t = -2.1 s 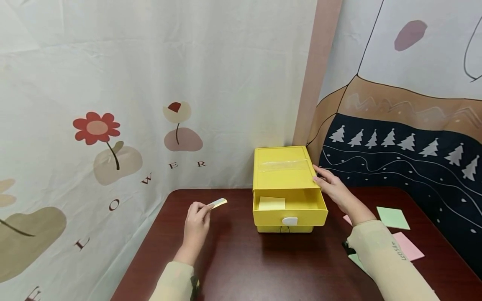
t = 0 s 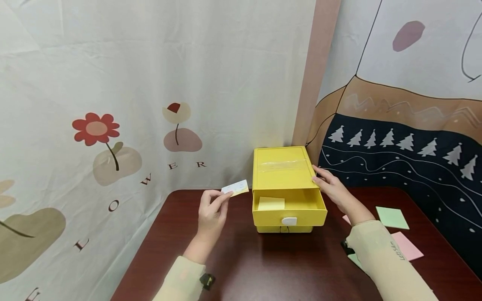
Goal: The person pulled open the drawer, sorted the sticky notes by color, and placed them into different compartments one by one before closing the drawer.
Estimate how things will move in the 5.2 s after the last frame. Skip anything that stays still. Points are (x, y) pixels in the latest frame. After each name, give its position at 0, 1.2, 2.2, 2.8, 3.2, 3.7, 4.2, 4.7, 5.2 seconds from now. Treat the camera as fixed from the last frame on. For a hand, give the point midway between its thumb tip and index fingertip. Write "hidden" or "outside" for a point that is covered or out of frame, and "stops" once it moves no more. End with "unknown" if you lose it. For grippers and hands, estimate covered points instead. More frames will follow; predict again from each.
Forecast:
yellow sticky note pad with white back: (236, 188) (250, 189) (267, 195) (274, 199) (279, 199) (284, 198) (287, 198) stops
left hand: (223, 196) (238, 197) (253, 201) (261, 202) (264, 199) (271, 197) (274, 195) stops

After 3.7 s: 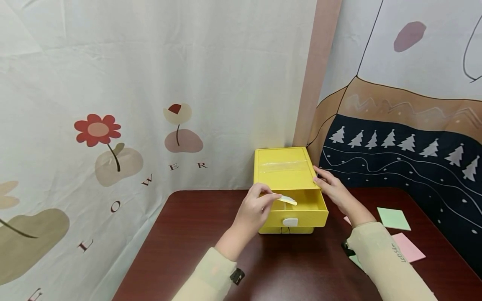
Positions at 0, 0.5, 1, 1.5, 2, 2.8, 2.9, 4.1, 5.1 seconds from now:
left hand: (272, 198) (275, 196) (278, 196) (277, 196) (271, 197) (268, 195) (269, 196) (257, 214) (259, 212)

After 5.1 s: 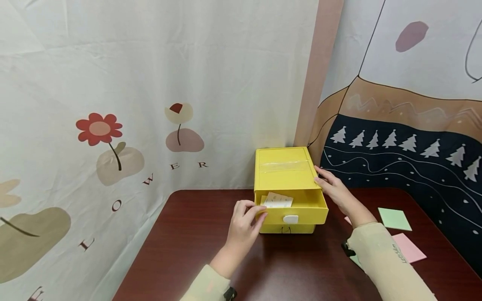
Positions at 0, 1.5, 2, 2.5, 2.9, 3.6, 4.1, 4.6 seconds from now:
yellow top drawer with white handle: (291, 214) (290, 205) (289, 201) stops
left hand: (260, 211) (260, 200) (260, 197) (259, 195) (258, 192) (254, 186) (255, 178) (256, 179)

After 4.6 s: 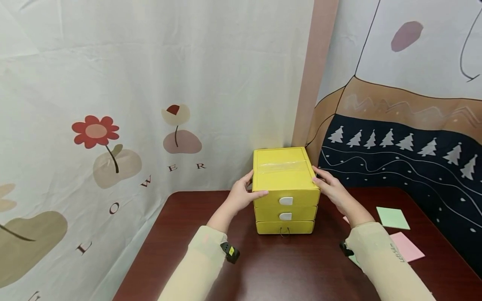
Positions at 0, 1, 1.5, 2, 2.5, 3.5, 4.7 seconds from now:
right hand: (307, 172) (312, 171) (320, 194) (297, 216) (284, 219) (280, 216) (282, 225)

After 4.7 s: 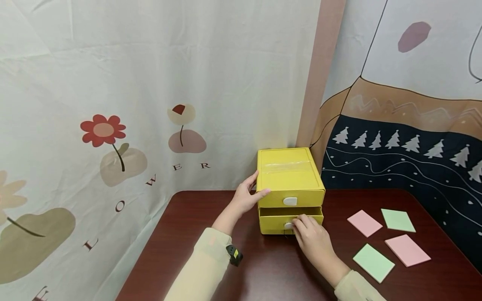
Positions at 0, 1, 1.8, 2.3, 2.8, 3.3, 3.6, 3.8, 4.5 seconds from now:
yellow middle drawer with white handle: (289, 222) (291, 228) (292, 234) stops
right hand: (286, 225) (288, 233) (288, 242) (289, 245) (288, 246) (288, 246) (288, 245) (290, 243) (331, 218)

